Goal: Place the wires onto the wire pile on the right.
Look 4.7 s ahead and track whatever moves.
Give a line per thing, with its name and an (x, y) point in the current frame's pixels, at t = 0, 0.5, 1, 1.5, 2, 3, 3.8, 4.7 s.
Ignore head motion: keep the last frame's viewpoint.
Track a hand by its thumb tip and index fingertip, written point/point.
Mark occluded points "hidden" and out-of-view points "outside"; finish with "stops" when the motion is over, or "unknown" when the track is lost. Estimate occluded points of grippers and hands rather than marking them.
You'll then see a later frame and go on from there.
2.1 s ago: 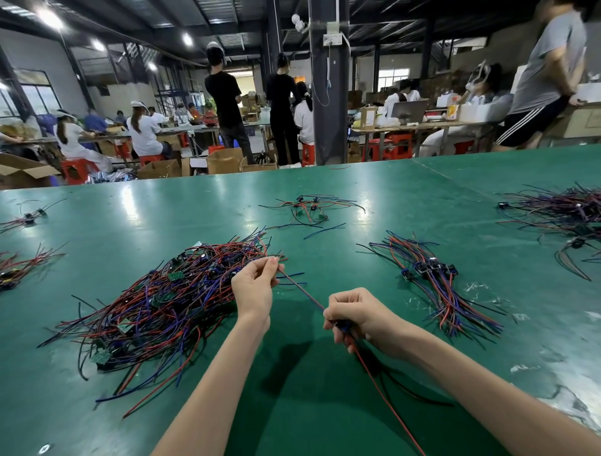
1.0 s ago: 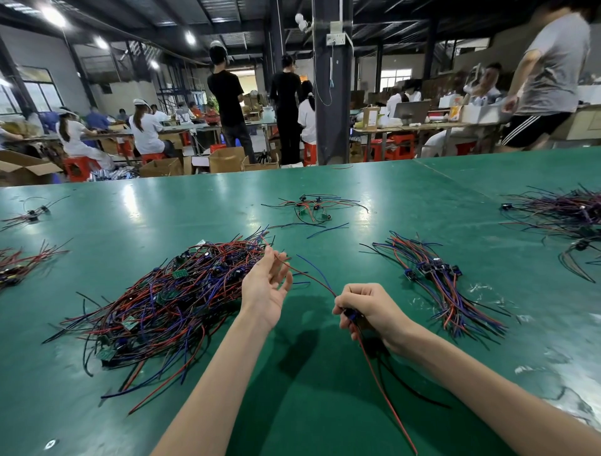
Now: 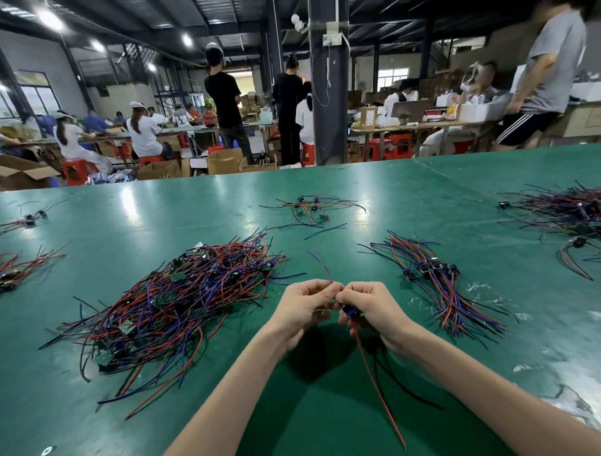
small circuit board with red, blue and black wires: (350, 311) (345, 318) (340, 326) (341, 328) (342, 331) (342, 333) (350, 297) (331, 273)
left hand: (340, 289)/(343, 291) (318, 273)/(319, 280) (289, 265)/(293, 266) (284, 267)/(290, 260) (290, 261)/(288, 267) (285, 266)/(293, 263) (330, 279)/(333, 283) (335, 277)/(344, 279)
right hand: (335, 297)/(337, 308) (332, 306)/(335, 316) (325, 313)/(329, 323) (324, 316)/(329, 327) (324, 319)/(331, 328) (323, 322)/(328, 331) (337, 280)/(336, 289) (331, 292)/(325, 293)

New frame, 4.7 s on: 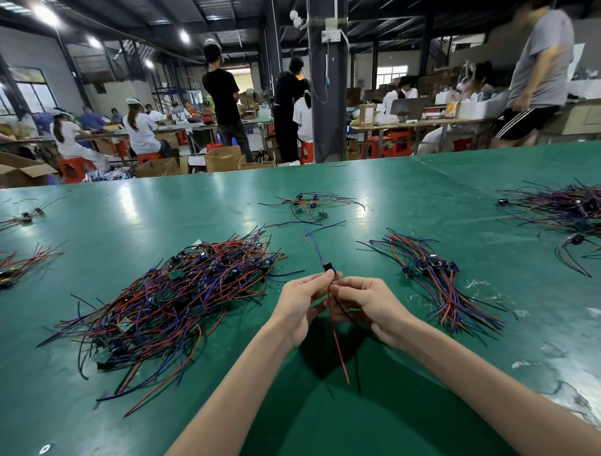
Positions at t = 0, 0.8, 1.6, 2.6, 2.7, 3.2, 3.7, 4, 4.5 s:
small circuit board with red, blue and black wires: (330, 270) (325, 269) (317, 264) (277, 248) (274, 247) (274, 248) (330, 269) (365, 237) (432, 259)
left hand: (334, 274)/(343, 276) (334, 278)/(337, 276) (325, 271)/(327, 273) (288, 253)/(289, 251) (284, 251)/(286, 251) (284, 252)/(286, 251) (337, 279)/(342, 281) (332, 280)/(340, 278) (324, 292)/(337, 291)
right hand: (330, 289)/(324, 290) (331, 285)/(332, 304) (331, 298)/(322, 308) (328, 300)/(319, 315) (326, 303)/(316, 316) (324, 301)/(311, 317) (327, 287)/(322, 309) (362, 257)/(356, 269) (437, 272)/(441, 274)

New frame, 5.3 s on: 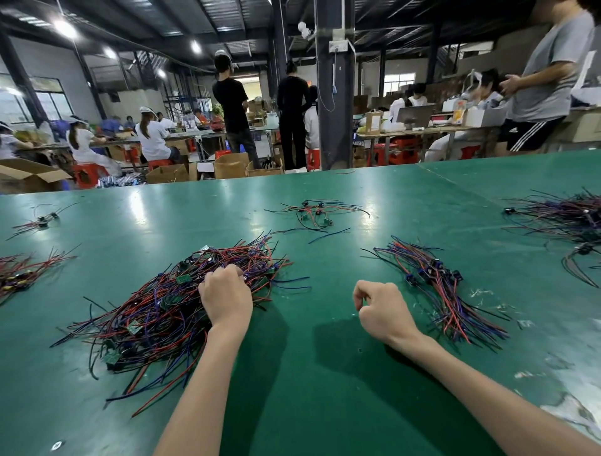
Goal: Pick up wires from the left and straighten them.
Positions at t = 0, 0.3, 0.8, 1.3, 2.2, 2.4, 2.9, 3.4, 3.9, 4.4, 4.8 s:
small circuit board with red, blue and black wires: hidden (243, 262) (273, 268) (308, 298) (336, 299) (326, 301) (339, 291) (335, 297) (337, 301) (342, 304) (347, 313)
left hand: (235, 274)/(237, 270) (246, 256)/(246, 257) (277, 256)/(278, 251) (319, 304)/(326, 292) (331, 301)/(337, 306) (328, 287)/(333, 298) (334, 285)/(336, 282) (335, 286)/(338, 282) (334, 287)/(337, 284) (338, 288)/(340, 284) (340, 295)/(341, 288)
right hand: (372, 312)/(361, 310) (376, 313)/(363, 313) (363, 299)/(348, 300) (353, 286)/(342, 297) (340, 304)/(342, 300) (329, 310)/(330, 304) (339, 286)/(336, 301) (336, 297)/(331, 299) (333, 305)/(331, 301) (339, 297)/(331, 307) (341, 303)/(334, 320)

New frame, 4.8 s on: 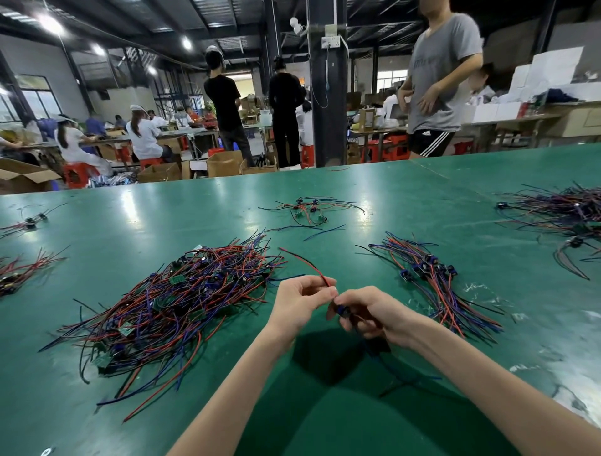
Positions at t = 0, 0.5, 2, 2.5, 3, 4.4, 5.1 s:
small circuit board with red, blue and black wires: (341, 309) (340, 310) (335, 307) (338, 309) (333, 317) (320, 287) (323, 280)
left hand: (333, 292)/(335, 285) (333, 290)/(336, 292) (287, 250)/(288, 254) (335, 284)/(335, 294) (287, 257)/(286, 264) (317, 274)/(324, 275) (330, 280)/(333, 280)
right hand: (335, 299)/(328, 317) (333, 301)/(327, 322) (329, 294)/(316, 309) (333, 296)/(325, 315) (325, 303)/(319, 325) (322, 302)/(316, 307) (328, 300)/(322, 309)

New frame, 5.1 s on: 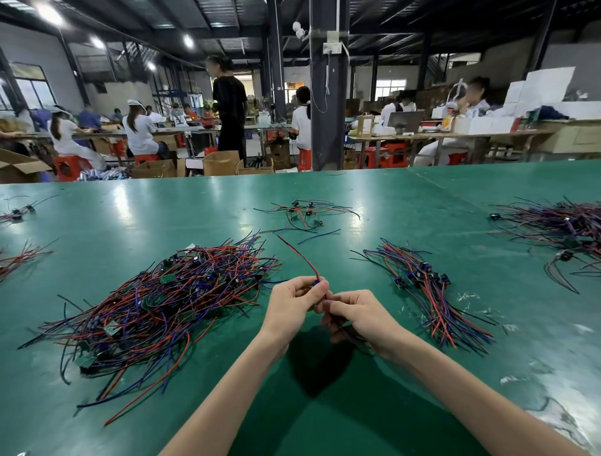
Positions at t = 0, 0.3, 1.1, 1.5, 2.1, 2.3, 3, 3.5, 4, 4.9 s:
small circuit board with red, blue and black wires: (318, 285) (323, 287) (317, 282) (299, 268) (269, 258) (268, 261) (281, 262) (314, 275) (299, 270) (263, 261)
left hand: (326, 285)/(328, 284) (334, 301)/(333, 279) (328, 292)/(329, 296) (310, 272)/(309, 276) (280, 261)/(279, 265) (279, 262)/(278, 267) (296, 268)/(294, 269) (328, 284)/(322, 293) (313, 278)/(311, 281) (276, 265)/(274, 269)
right hand: (322, 305)/(317, 314) (332, 311)/(323, 316) (323, 306)/(315, 314) (317, 310)/(311, 320) (306, 322)/(302, 328) (316, 327)/(303, 326) (321, 310)/(303, 328) (351, 280)/(311, 312) (313, 319)/(319, 322) (311, 324)/(314, 327)

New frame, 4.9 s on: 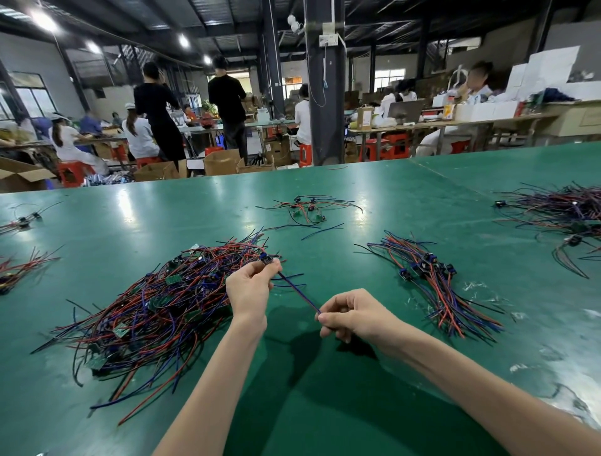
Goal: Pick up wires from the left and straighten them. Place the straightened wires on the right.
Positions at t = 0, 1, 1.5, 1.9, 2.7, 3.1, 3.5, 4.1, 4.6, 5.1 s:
small circuit board with red, blue and black wires: (266, 258) (259, 252) (259, 253) (259, 253) (324, 270) (411, 228) (430, 259) hidden hidden hidden
small circuit board with red, blue and black wires: hidden hidden hidden hidden hidden hidden hidden hidden (195, 249) (224, 230)
left hand: (280, 261)/(278, 266) (273, 254)/(270, 257) (271, 253)/(269, 255) (272, 254)/(270, 257) (335, 283)/(336, 282) (327, 281)/(335, 282) (328, 287)/(338, 287) (333, 298)/(345, 296) (214, 266)/(210, 265) (225, 230)/(220, 234)
right hand: (317, 318)/(320, 321) (327, 320)/(321, 317) (333, 312)/(321, 313) (314, 334)/(306, 331) (330, 296)/(330, 302) (406, 252)/(404, 257) (431, 279)/(436, 280) (394, 277)/(423, 250) (345, 291)/(346, 260) (349, 289)/(344, 280)

